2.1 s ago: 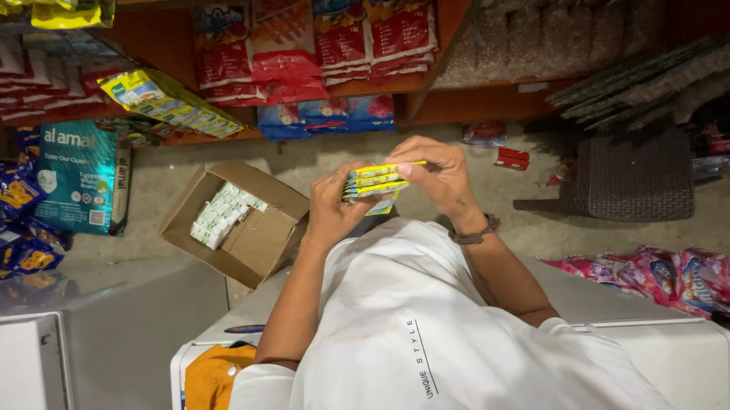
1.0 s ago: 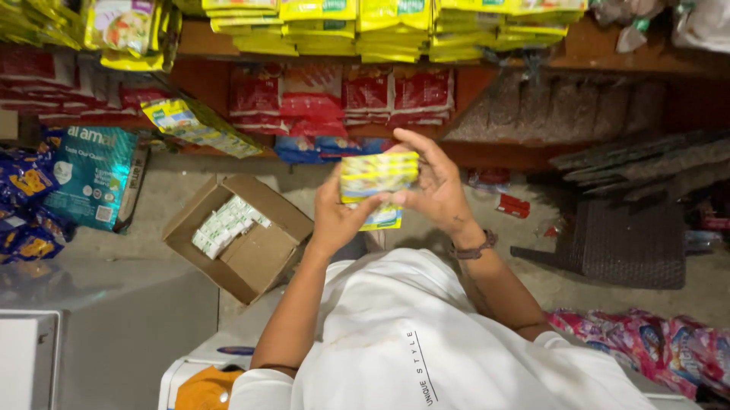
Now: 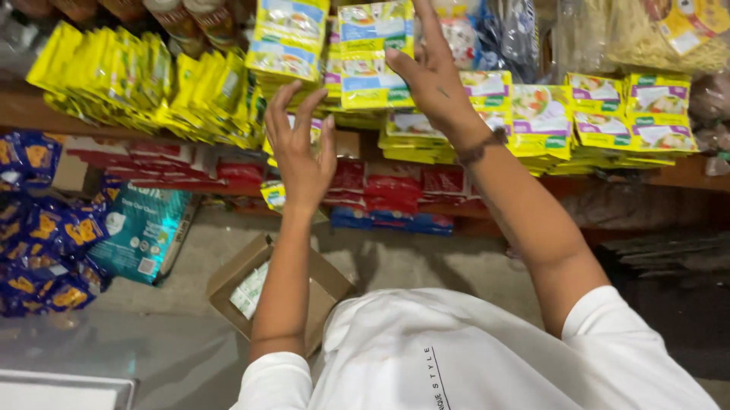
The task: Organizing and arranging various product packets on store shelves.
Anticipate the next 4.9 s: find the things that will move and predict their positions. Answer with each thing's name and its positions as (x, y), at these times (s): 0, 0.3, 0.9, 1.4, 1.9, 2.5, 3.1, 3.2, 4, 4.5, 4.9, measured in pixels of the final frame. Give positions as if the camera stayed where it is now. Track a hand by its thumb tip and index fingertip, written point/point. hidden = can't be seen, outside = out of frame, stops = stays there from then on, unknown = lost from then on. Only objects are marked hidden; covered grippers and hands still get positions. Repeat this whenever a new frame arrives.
yellow and blue Knorr sachet strip: (375, 55) (359, 34) (360, 54) (360, 71) (360, 71) (360, 71) (360, 71) (360, 71) (360, 71) hidden hidden
yellow and blue Knorr sachet strip: (276, 196) (276, 196) (276, 196) (276, 196) (294, 197) (298, 196) (340, 219) (358, 231) (471, 277) (499, 309) (513, 338)
left hand: (330, 120)/(319, 92) (310, 77)/(303, 46) (307, 78)/(302, 48) (234, 135)/(223, 125) (290, 219)/(279, 206) (279, 191)/(286, 194) (324, 226)/(321, 225) (347, 239)/(343, 235) (455, 274)/(447, 274) (483, 299)/(475, 300) (493, 323)/(483, 316)
right hand: (389, 60)/outside (373, 34)/outside unknown

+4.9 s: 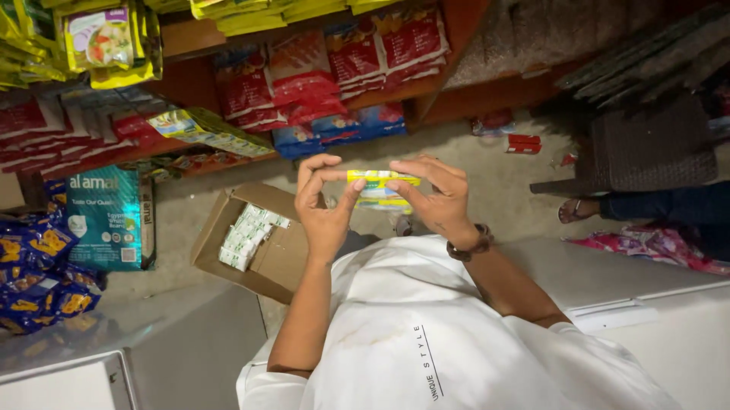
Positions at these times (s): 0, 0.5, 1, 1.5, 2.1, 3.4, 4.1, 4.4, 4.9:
yellow and blue Knorr sachet strip: (382, 188) (388, 198) (398, 206) (392, 206) (401, 202) (313, 170) outside outside outside
left hand: (362, 180)/(348, 176) (372, 191)/(361, 196) (396, 197)/(391, 188) (386, 194)/(384, 190) (378, 191)/(391, 188) (298, 168)/(297, 161) (34, 23)/outside outside outside
right hand: (390, 186)/(395, 165) (403, 194)/(409, 183) (410, 191)/(413, 187) (415, 195)/(415, 188) (426, 192)/(422, 190) (341, 189)/(344, 150) outside outside outside

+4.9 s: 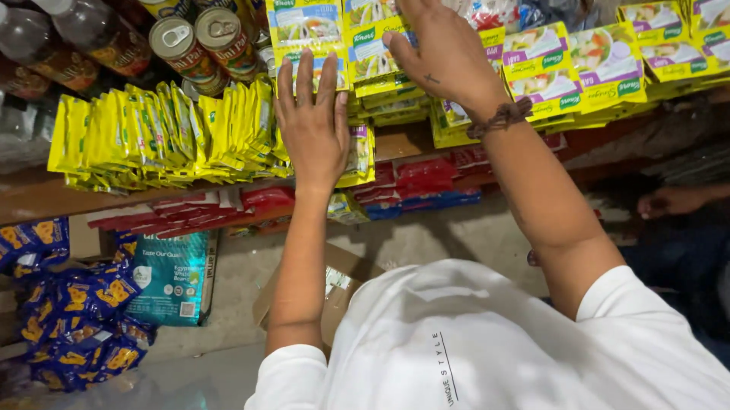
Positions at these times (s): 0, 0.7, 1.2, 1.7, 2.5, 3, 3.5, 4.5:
yellow and blue Knorr sachet strip: (379, 36) outside stops
yellow and blue Knorr sachet strip: (344, 208) (344, 208) (326, 207) (323, 204) (416, 253) (454, 257) (480, 252) (465, 106)
left hand: (342, 95)/(332, 56) (306, 202)/(296, 196) (349, 212)/(309, 202) (344, 209)/(315, 206) (460, 273)/(426, 237) (483, 249)/(476, 245) (507, 251)/(493, 249) (425, 82)/(435, 69)
right hand: (388, 37)/outside (396, 197)/(399, 195) (429, 234)/(427, 235) (486, 267)/(483, 266) (493, 270)/(493, 243) (501, 261)/(492, 249) (530, 257)/(522, 246) (521, 56)/(523, 63)

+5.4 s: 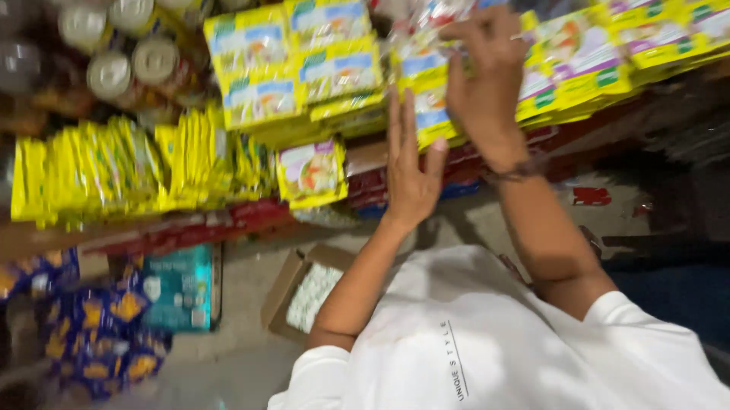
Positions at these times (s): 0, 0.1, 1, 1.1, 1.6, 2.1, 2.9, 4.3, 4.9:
yellow and blue Knorr sachet strip: (431, 91) (443, 86) (446, 122) stops
long yellow and blue Knorr sachet strip: (325, 216) (325, 216) (326, 202) (332, 206) (322, 205) (319, 202) (329, 212) (441, 192) (543, 222)
left hand: (440, 142)/(409, 98) (432, 178)/(410, 141) (305, 220)/(304, 216) (313, 225)/(317, 225) (306, 224)/(297, 227) (297, 202)/(277, 190) (306, 225)/(308, 228) (310, 228)/(309, 232) (383, 252)/(365, 249)
right hand: (458, 62)/(446, 44) (440, 89)/(432, 83) (331, 220)/(329, 195) (328, 223)/(327, 189) (324, 220)/(320, 180) (328, 221)/(344, 209) (322, 233)/(319, 181) (481, 241)/(472, 212) (545, 245)/(563, 232)

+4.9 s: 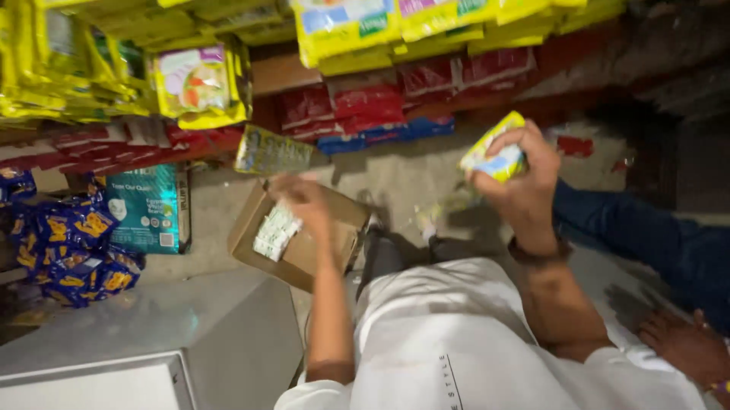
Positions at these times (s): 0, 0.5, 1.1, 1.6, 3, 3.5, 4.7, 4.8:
long yellow and blue Knorr sachet strip: (494, 154) (496, 155) (487, 184) (491, 201) (493, 243) (490, 254) (452, 221) (453, 213)
left hand: (314, 179)/(293, 174) (438, 213)/(437, 204) (462, 202)/(462, 191) (468, 207)/(465, 199) (478, 240)/(474, 233) (487, 251)/(480, 240) (438, 216)/(441, 201) (445, 216)/(442, 193)
right hand: (469, 172)/(490, 156) (565, 120)/(555, 95) (530, 151)/(531, 134) (500, 213)/(506, 189) (505, 246)/(501, 231) (503, 249)/(500, 244) (465, 233)/(463, 218) (465, 225)/(461, 209)

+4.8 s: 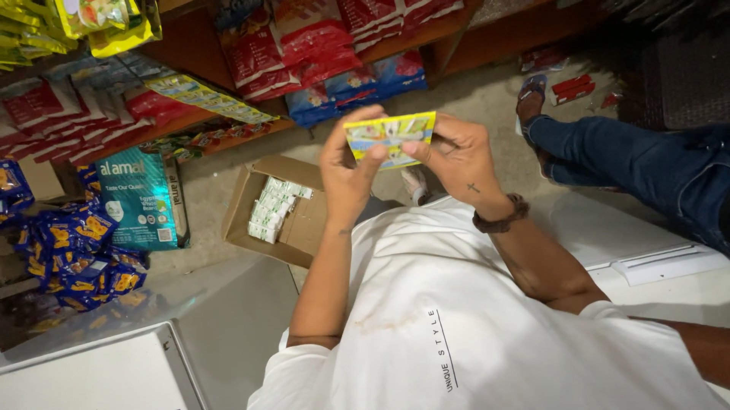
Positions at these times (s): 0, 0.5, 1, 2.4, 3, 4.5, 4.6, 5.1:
long yellow and blue Knorr sachet strip: (390, 139) (300, 131) (334, 175) (349, 168) (325, 184) (129, 94) (124, 82) (107, 68)
left hand: (378, 141)/(375, 120) (286, 144)/(285, 127) (285, 189)/(290, 164) (342, 179)/(323, 170) (317, 188)/(304, 166) (158, 109)/(110, 93) (154, 99)/(104, 83) (147, 87)/(90, 68)
right hand: (405, 150)/(400, 135) (390, 175)/(377, 135) (398, 140)/(381, 125) (382, 155)/(364, 158) (357, 166)/(339, 170) (121, 85)/(116, 64) (116, 78)/(111, 59) (86, 72)/(76, 45)

